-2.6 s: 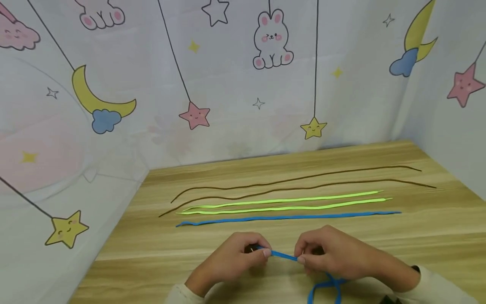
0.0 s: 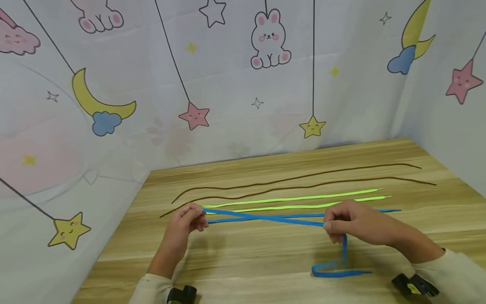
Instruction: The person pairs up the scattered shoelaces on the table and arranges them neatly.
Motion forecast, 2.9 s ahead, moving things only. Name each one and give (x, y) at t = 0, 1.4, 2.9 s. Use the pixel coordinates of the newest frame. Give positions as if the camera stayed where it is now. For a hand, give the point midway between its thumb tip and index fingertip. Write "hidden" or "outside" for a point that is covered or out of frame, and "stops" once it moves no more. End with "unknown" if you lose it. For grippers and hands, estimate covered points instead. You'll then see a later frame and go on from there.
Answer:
blue flat shoelace: (302, 223) (289, 215) (289, 229)
left hand: (199, 210) (188, 220) (191, 230)
right hand: (324, 229) (373, 211) (373, 219)

